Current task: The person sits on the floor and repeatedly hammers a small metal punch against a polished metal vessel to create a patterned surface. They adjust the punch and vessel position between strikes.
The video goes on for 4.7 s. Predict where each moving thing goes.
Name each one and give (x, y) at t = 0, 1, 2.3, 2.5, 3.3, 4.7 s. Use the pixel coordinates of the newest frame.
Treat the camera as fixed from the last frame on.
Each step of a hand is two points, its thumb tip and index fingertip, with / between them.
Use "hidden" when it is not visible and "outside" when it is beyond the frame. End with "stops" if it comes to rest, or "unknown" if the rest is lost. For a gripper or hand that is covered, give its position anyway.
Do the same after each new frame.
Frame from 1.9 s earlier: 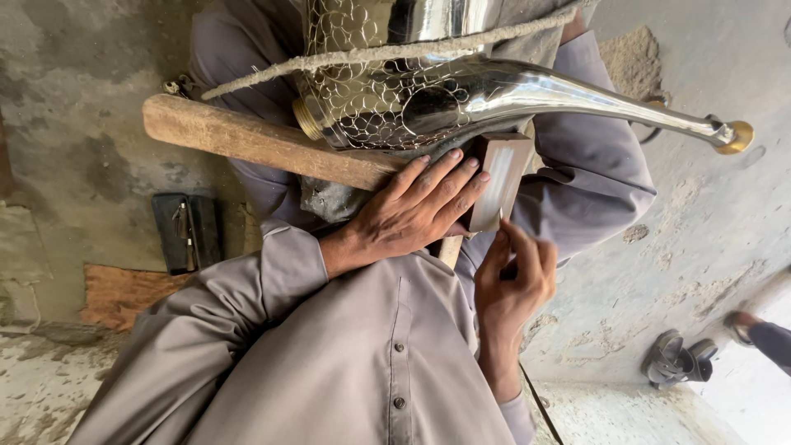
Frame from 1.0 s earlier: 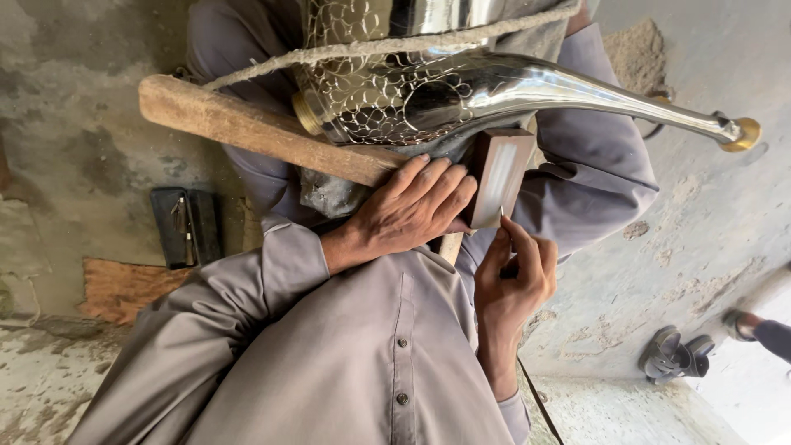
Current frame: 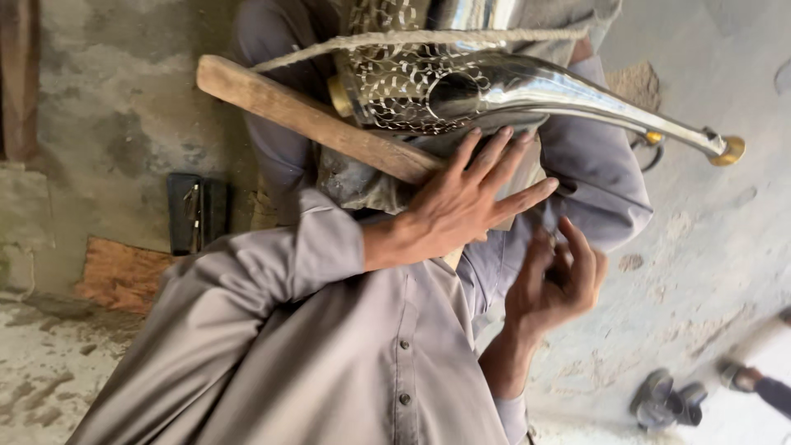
rectangular sharpening stone in brown holder: (517, 179) (138, 95) (141, 109) stops
small metal punch: (559, 251) (582, 265) (303, 144) (311, 133) (425, 53) (501, 60)
flat wooden mallet with dark grip: hidden hidden hidden hidden outside (735, 77)
left hand: (495, 235)/(545, 182) (164, 87)/(65, 65) (333, 163)/(329, 135) (341, 151)/(326, 107) (453, 69)/(426, 50) (494, 103)/(507, 45)
right hand: (550, 230)/(569, 220) (576, 276)/(612, 239) (444, 195)/(457, 168) (463, 205)/(470, 178) (664, 237)/outside (790, 176)/outside

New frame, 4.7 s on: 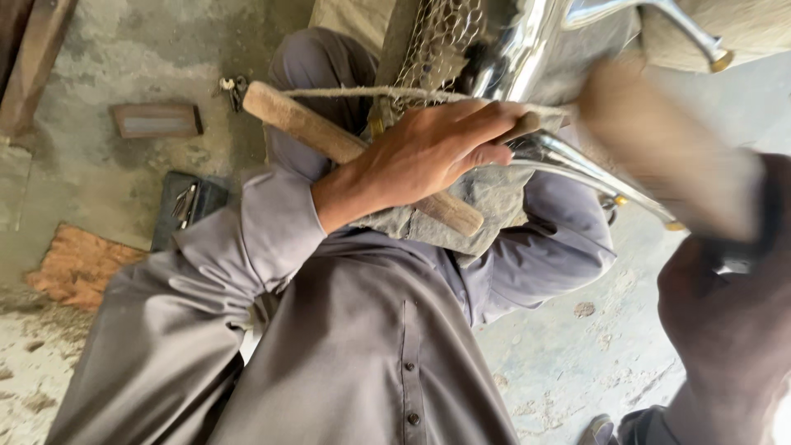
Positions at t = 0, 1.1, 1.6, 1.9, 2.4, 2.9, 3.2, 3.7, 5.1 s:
small metal punch: (518, 129) (553, 222) (549, 140) (562, 159) (569, 134) (530, 52) (540, 25) outside (758, 68)
flat wooden mallet with dark grip: (686, 173) (611, 298) (633, 269) (660, 260) (697, 180) (688, 76) (660, 103) (781, 39) outside
left hand: (507, 160)/(525, 119) (533, 180)/(533, 178) (527, 153)/(585, 127) (540, 144)/(590, 136) (539, 114)/(579, 112) (543, 73)/(535, 32) (525, 74)/(505, 53) outside (732, 31)/(774, 21)
right hand: (718, 247)/(732, 188) (537, 267)/(592, 272) (563, 279)/(623, 268) (595, 274)/(666, 261) (671, 236)/(691, 198) outside outside outside (790, 250)/outside

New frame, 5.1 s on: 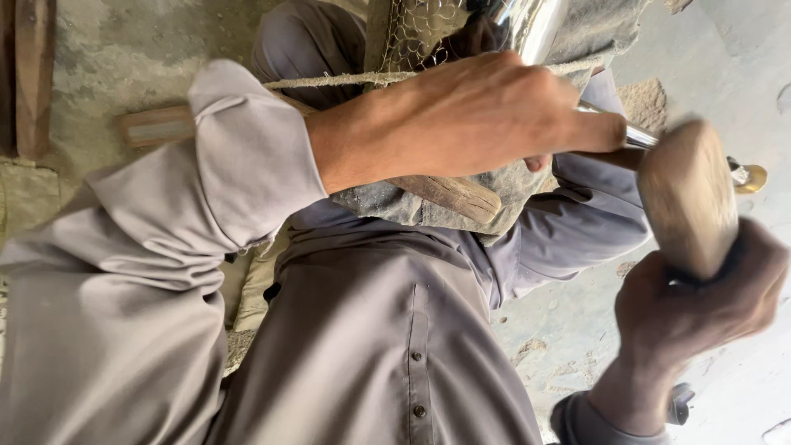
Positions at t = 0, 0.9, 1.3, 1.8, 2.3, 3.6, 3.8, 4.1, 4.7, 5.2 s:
small metal punch: (606, 155) (592, 142) (569, 111) (548, 97) (391, 61) (491, 56) (533, 68) (540, 69) (558, 84) (436, 51)
flat wooden mallet with dark grip: (690, 210) (694, 256) (683, 161) (750, 162) outside (691, 50) (715, 101) (737, 174) (708, 127) outside
left hand: (585, 124)/(615, 117) (558, 116)/(603, 109) (536, 91)/(583, 75) (508, 79)/(550, 78) (426, 87)/(396, 63) (490, 85)/(487, 47) (504, 89)/(523, 57) (522, 89)/(561, 37) (522, 71)/(562, 52) (453, 84)/(430, 44)
right hand: (682, 271)/(720, 244) (602, 260)/(674, 247) (659, 231)/(745, 188) (691, 233)/(728, 185) (766, 199)/(784, 177) outside (773, 208)/outside (730, 251)/(788, 210) (693, 200)/(752, 135) (759, 92)/(729, 5)

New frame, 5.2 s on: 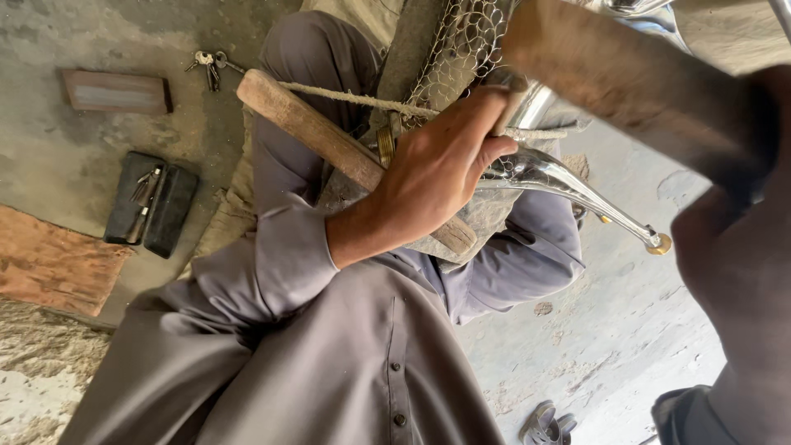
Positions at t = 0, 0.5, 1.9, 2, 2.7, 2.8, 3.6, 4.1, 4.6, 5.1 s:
small metal punch: (507, 111) (479, 134) (551, 146) (537, 139) hidden hidden (550, 94) (598, 135) (516, 112) (528, 115)
flat wooden mallet with dark grip: (655, 99) (620, 110) (705, 224) (647, 172) (517, 198) (561, 188) (789, 136) (702, 182) (779, 78) (706, 108)
left hand: (511, 139)/(506, 105) (498, 160)/(477, 149) (511, 142)/(549, 133) (515, 152)/(540, 127) (450, 189)/(439, 172) (458, 175)/(444, 153) (548, 128)/(554, 72) (573, 128)/(607, 111) (526, 140)/(518, 105) (537, 147)/(523, 116)
right hand: (730, 197)/(729, 141) (714, 200)/(730, 127) (659, 254)/(714, 211) (683, 250)/(730, 210) (630, 206)/(643, 141) (662, 239)/(671, 174) (734, 203)/(739, 217) (712, 236)/(745, 200) (748, 175)/outside (780, 212)/outside

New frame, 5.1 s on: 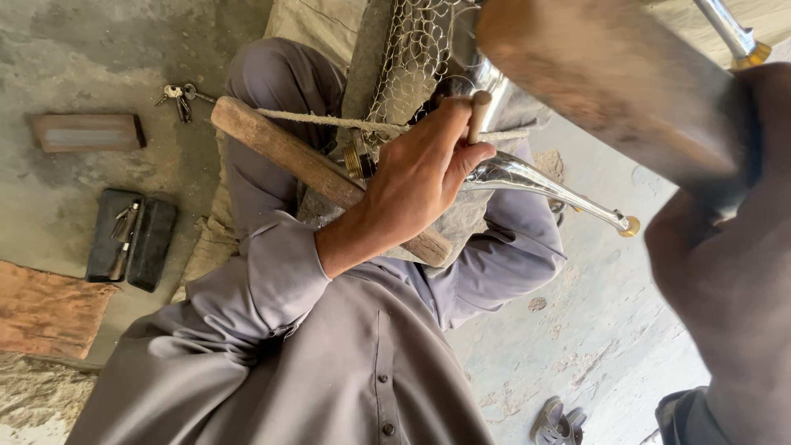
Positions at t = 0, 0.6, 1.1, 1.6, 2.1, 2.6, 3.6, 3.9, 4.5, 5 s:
small metal punch: (477, 119) (554, 150) (550, 191) (535, 143) (478, 158) (530, 165) (537, 248) (547, 221) (480, 191) (532, 205)
flat wooden mallet with dark grip: (630, 99) (683, 189) (622, 233) (652, 168) (621, 168) (667, 205) (550, 291) (577, 250) (578, 212) (622, 261)
left hand: (490, 148)/(472, 120) (525, 145)/(547, 134) (521, 163)/(568, 167) (502, 150)/(525, 134) (494, 181)/(480, 164) (520, 190)/(549, 152) (527, 217)/(525, 217) (530, 199)/(553, 200) (482, 208)/(481, 186) (514, 216)/(538, 198)
right hand: (708, 188)/(722, 111) (649, 245)/(684, 215) (619, 272)/(649, 251) (665, 230)/(700, 190) (686, 234)/(727, 183) (655, 277)/(710, 253) (494, 281)/(533, 282) (561, 290)/(598, 282) (627, 295)/(640, 263) (601, 299)/(616, 303)

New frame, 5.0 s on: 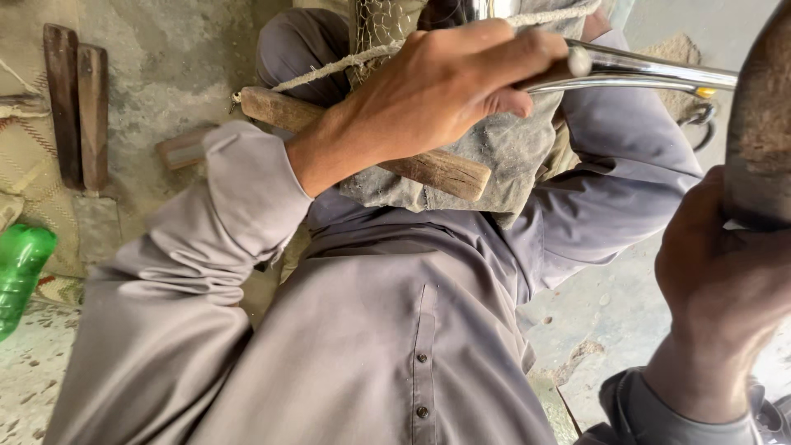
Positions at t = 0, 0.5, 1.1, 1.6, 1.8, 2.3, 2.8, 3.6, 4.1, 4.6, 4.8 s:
small metal punch: (552, 73) (589, 131) (563, 175) (574, 149) (581, 130) (511, 82) hidden hidden (490, 62) (571, 105) (574, 98)
flat wooden mallet with dark grip: (763, 130) (693, 210) (570, 207) (662, 240) (656, 206) (788, 99) (631, 146) (543, 122) (763, 187) (719, 234) (752, 182)
left hand: (532, 101)/(555, 58) (547, 114)/(571, 106) (557, 130)/(571, 132) (553, 117)/(572, 116) (547, 102)/(570, 95) (504, 102)/(510, 68) (467, 124)/(455, 111) (457, 128)/(428, 112) (500, 97)/(502, 68) (541, 87)/(564, 69) (527, 72)/(551, 67)
right hand: (729, 203)/(757, 203) (612, 216)/(679, 203) (518, 220)/(561, 216) (580, 226)/(637, 225) (609, 217)/(663, 200) (771, 198)/(790, 181) (746, 183)/(749, 154) (741, 175)/(725, 111) (755, 234)/outside (630, 224)/(724, 200) (651, 190)/(758, 156)

